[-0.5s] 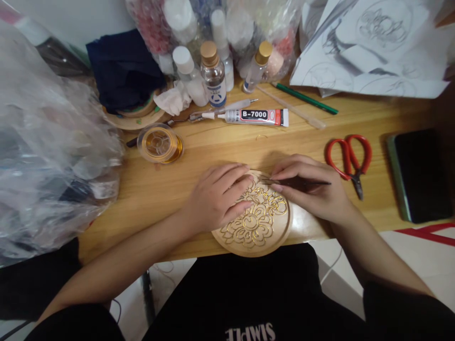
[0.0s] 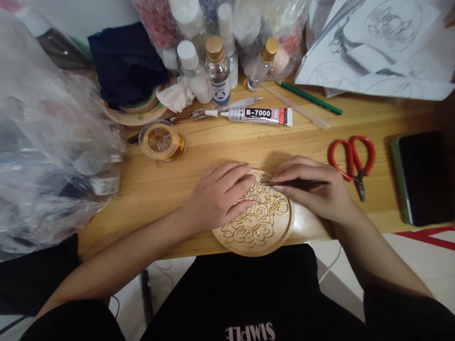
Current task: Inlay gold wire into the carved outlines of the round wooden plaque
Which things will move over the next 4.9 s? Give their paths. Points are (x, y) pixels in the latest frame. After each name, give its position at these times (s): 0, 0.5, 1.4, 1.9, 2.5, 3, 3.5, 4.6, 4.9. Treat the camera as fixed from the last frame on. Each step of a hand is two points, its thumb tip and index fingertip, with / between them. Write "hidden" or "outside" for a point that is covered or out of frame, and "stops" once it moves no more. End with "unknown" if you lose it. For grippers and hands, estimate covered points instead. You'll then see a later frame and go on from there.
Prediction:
round wooden plaque with floral pattern: (252, 213) (252, 213) (251, 212) (245, 213) (242, 208) stops
black tweezers: (296, 183) (306, 175) (306, 174) (320, 167) stops
left hand: (254, 203)/(255, 182) (254, 208)/(255, 181) (263, 235)/(257, 190) (256, 211)/(259, 187) (283, 258)/(278, 208) (283, 254)/(279, 204) (281, 253)/(278, 201) (280, 254)/(277, 201) (280, 257)/(275, 200)
right hand: (275, 190)/(272, 187) (280, 180)/(282, 177) (281, 176)/(283, 174) (292, 166)/(295, 166) stops

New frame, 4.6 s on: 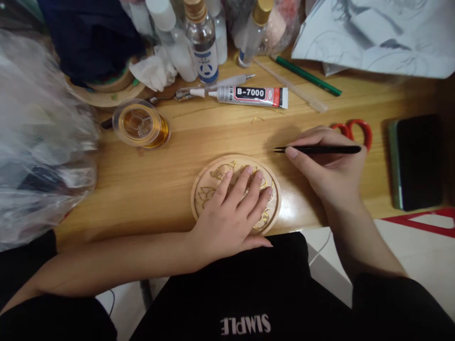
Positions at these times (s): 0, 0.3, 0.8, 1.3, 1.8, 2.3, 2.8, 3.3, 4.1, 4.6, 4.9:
black tweezers: (318, 150) (317, 150) (316, 149) (316, 149) (327, 207) (308, 200) (309, 200) (308, 201) (308, 198) (310, 197) (310, 194)
right hand: (287, 149)/(291, 150) (285, 151)/(289, 149) (283, 149)/(288, 149) (283, 149)/(289, 149) (294, 199)/(298, 195) (284, 195)/(285, 193) (286, 194)/(284, 193) (285, 196)/(282, 195) (284, 197)/(279, 196) (291, 198)/(279, 199) (304, 198)/(282, 193)

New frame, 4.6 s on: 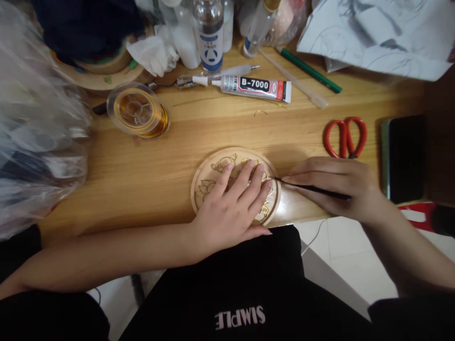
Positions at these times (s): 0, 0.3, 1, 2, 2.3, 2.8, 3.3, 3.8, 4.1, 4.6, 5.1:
round wooden plaque with floral pattern: (235, 189) (235, 189) (235, 189) (235, 189) (237, 196) (241, 180) (245, 178) (241, 167) stops
black tweezers: (313, 189) (312, 186) (315, 179) (324, 178) (320, 177) (329, 180) (324, 180) (336, 171) (333, 168) (331, 168) (323, 206)
left hand: (270, 230)/(270, 182) (270, 231)/(270, 182) (272, 230)/(270, 182) (269, 230)/(270, 183) (267, 245)/(268, 191) (232, 227)/(255, 219) (222, 224)/(237, 216) (262, 216)/(261, 198) (262, 218)/(266, 194) (262, 218)/(265, 195) (262, 219)/(263, 196)
right hand: (293, 190)/(282, 191) (307, 190)/(285, 185) (311, 178)/(291, 183) (296, 174)/(300, 171) (296, 174)/(296, 171) (306, 177)/(304, 172) (303, 175)/(295, 166) (310, 161)/(309, 151) (307, 158)/(305, 149) (306, 158)/(305, 148) (293, 196)/(298, 184)

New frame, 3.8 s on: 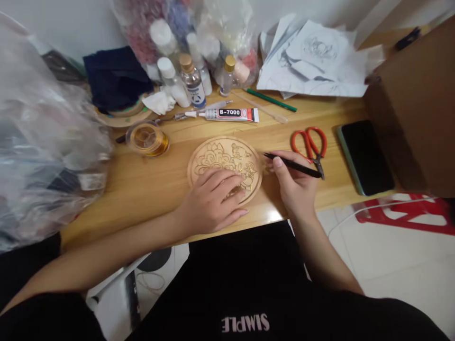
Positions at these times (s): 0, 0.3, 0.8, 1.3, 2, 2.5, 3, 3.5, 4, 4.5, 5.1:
black tweezers: (292, 165) (290, 163) (289, 163) (289, 194) (285, 191) (284, 196) (278, 199) (273, 200) (273, 200) (275, 201) (270, 201)
right hand: (273, 160)/(271, 153) (271, 158)/(268, 151) (271, 158)/(268, 151) (269, 191)/(267, 178) (266, 188)/(264, 177) (264, 192)/(260, 186) (260, 196)/(256, 189) (258, 198)/(252, 190) (258, 198)/(251, 189) (260, 199)/(252, 190) (256, 201)/(250, 189)

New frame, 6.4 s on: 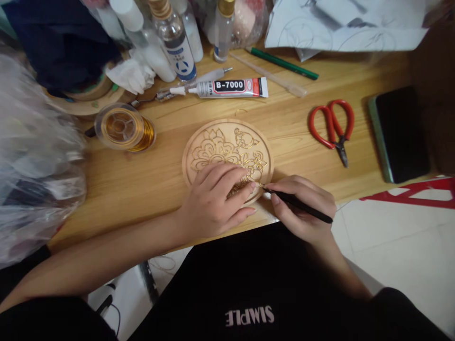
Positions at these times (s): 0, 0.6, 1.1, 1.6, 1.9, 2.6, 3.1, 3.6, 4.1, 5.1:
left hand: (254, 208)/(256, 186) (258, 220)/(258, 192) (258, 217)/(258, 186) (258, 216)/(257, 186) (258, 215)/(256, 186) (261, 218)/(256, 186) (259, 222)/(256, 186) (259, 222)/(255, 188) (259, 223)/(255, 188) (259, 214)/(257, 184)

